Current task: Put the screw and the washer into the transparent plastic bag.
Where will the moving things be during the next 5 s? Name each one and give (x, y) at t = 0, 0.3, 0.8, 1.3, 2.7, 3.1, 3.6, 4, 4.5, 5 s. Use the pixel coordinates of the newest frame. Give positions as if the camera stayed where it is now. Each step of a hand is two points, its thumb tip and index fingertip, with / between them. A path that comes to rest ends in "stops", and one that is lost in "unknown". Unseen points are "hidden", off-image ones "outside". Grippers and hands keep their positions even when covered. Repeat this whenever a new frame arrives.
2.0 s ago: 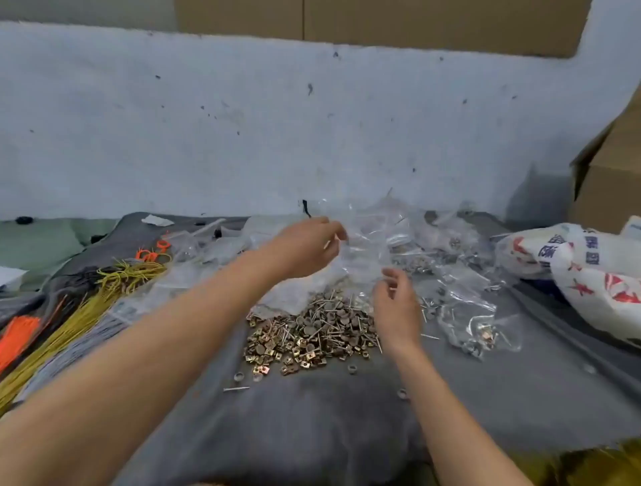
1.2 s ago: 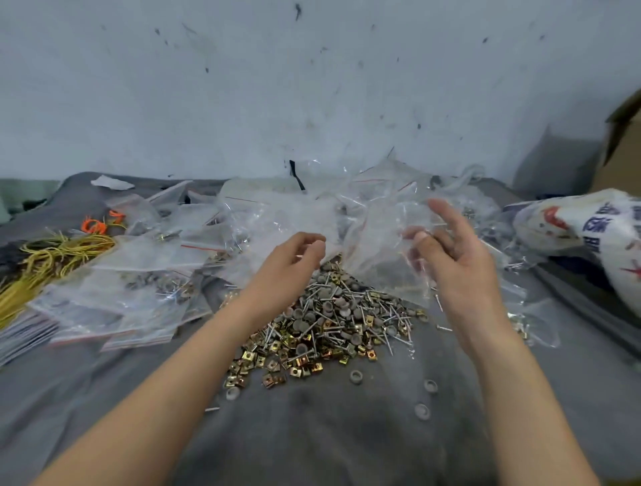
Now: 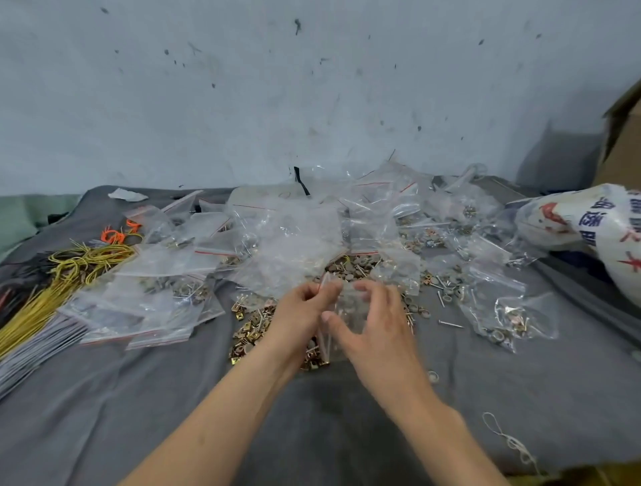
transparent zip bag with red stripe: (346, 319) (352, 310) (350, 340) (349, 315) (363, 310) (366, 312) (371, 303) (368, 302) stops
left hand: (341, 283)/(335, 299) (343, 279)/(357, 301) (349, 304)/(357, 313) (339, 300)/(339, 300) (333, 301)/(334, 283) (343, 291)/(342, 282) (291, 275)/(297, 266) (309, 305)/(311, 300) (349, 278)/(349, 259) (318, 309)/(319, 302)
right hand: (322, 317)/(349, 285) (333, 328)/(338, 308) (328, 397)/(354, 279) (347, 330)/(355, 274) (344, 324)/(365, 275) (342, 331)/(364, 275) (350, 315)/(368, 274) stops

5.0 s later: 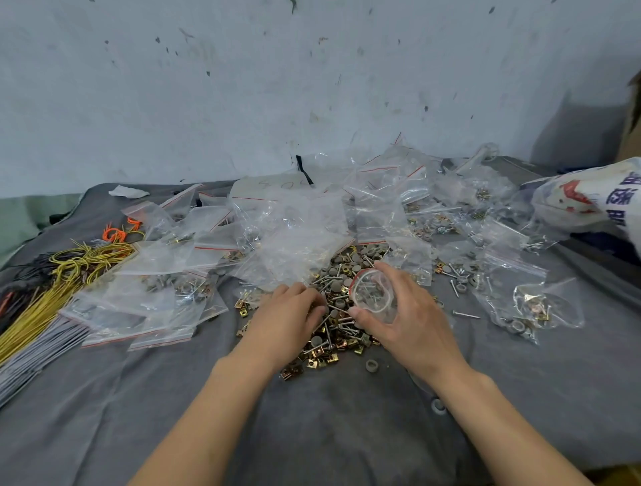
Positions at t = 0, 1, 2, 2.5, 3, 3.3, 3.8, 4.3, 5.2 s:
transparent zip bag with red stripe: (374, 295) (376, 295) (363, 296) (372, 293) (376, 287) (371, 292) (409, 257) (363, 299) (368, 290)
left hand: (324, 304)/(325, 296) (320, 257)/(323, 254) (343, 274)/(356, 265) (358, 277)/(369, 275) (371, 305)/(376, 306) (356, 268)/(367, 260) (324, 294)/(326, 289) (326, 297)/(328, 288) (309, 283)/(319, 280)
right hand: (354, 309)/(375, 261) (356, 305)/(377, 258) (349, 319)/(366, 267) (350, 322)/(380, 248) (358, 315)/(388, 251) (359, 321)/(387, 250) (387, 283)/(436, 218) (360, 322)/(377, 258) (363, 317)/(383, 253)

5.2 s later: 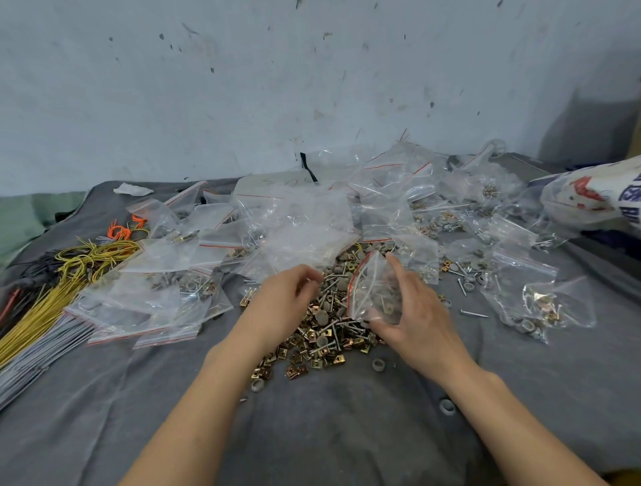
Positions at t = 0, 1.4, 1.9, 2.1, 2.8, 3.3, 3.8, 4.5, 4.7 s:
silver screw: hidden hidden (335, 277) (343, 266) hidden hidden hidden hidden hidden
silver screw: hidden hidden hidden hidden hidden (314, 287) (330, 279) hidden hidden
left hand: (315, 281)/(324, 278) (326, 313)/(327, 301) (335, 279)/(338, 277) (357, 271)/(359, 263) (337, 326)/(332, 321) (311, 286)/(322, 276) (332, 260)/(334, 261) (327, 316)/(330, 316) (343, 328)/(329, 324)

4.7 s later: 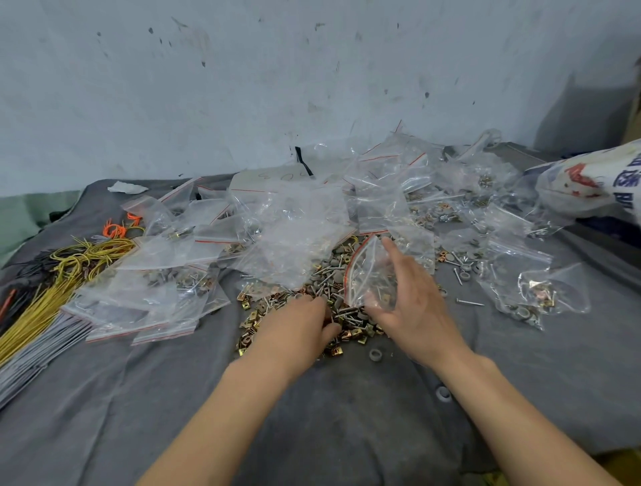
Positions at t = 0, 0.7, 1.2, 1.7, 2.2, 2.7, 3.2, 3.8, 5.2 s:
left hand: (339, 320)/(326, 316) (318, 269)/(324, 259) (354, 345)/(368, 339) (346, 327)/(357, 316) (343, 253)/(348, 242) (321, 330)/(326, 318) (329, 312)/(335, 307) (344, 230)/(343, 216) (330, 307)/(326, 306)

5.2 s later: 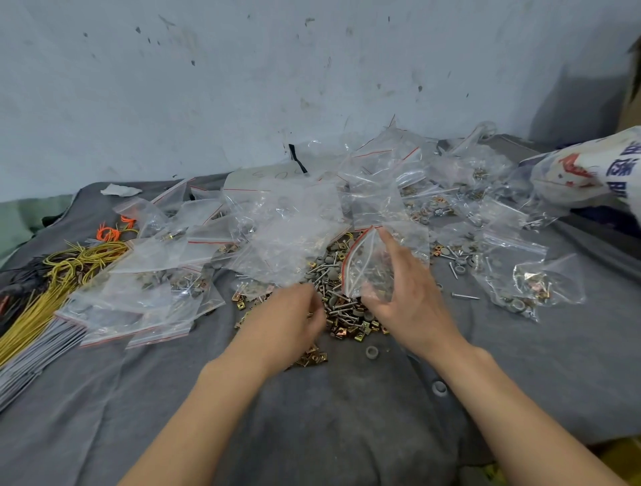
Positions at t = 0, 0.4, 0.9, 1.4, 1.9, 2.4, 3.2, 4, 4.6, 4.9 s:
silver screw: hidden hidden hidden hidden (288, 270) (318, 246) hidden hidden hidden hidden
left hand: (324, 305)/(320, 304) (351, 254)/(360, 248) (324, 289)/(334, 286) (337, 300)/(331, 291) (308, 254)/(309, 263) (334, 235)/(339, 245) (336, 300)/(344, 275) (362, 239)/(367, 239) (305, 316)/(309, 307) (314, 324)/(310, 312)
right hand: (362, 288)/(385, 224) (357, 300)/(377, 232) (361, 296)/(382, 229) (365, 286)/(387, 227) (364, 288)/(385, 227) (362, 293)/(391, 225) (368, 285)/(393, 224) (367, 289)/(394, 223) (368, 280)/(399, 220) (364, 277)/(395, 219)

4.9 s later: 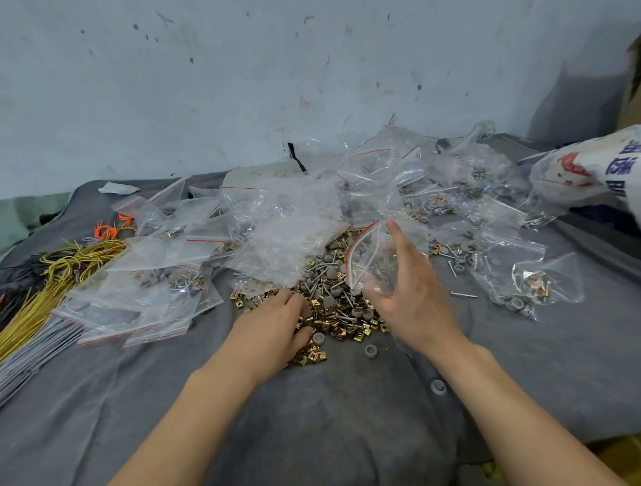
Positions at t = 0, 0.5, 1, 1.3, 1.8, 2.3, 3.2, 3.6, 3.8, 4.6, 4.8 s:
transparent zip bag with red stripe: (372, 259) (374, 259) (372, 257) (374, 258) (373, 257) (372, 256) (372, 257) (372, 258) (372, 257) (345, 288) (345, 299)
square brass washer: hidden hidden hidden hidden hidden hidden hidden (309, 313) (311, 313) (311, 289) (318, 291)
left hand: (313, 323)/(308, 310) (305, 318)/(299, 311) (307, 304)/(300, 299) (306, 309)/(297, 305) (293, 308)/(302, 298) (293, 311)/(302, 292) (319, 326)/(315, 314) (309, 319)/(321, 306) (312, 320)/(320, 307) (317, 292)/(317, 284) (321, 294)/(324, 287)
right hand: (363, 276)/(394, 217) (366, 278)/(396, 219) (364, 277)/(395, 219) (365, 277)/(395, 218) (365, 278)/(395, 218) (364, 279)/(393, 219) (363, 283)/(392, 219) (364, 280)/(391, 219) (363, 279)/(391, 218) (335, 301)/(352, 292) (326, 304)/(325, 277)

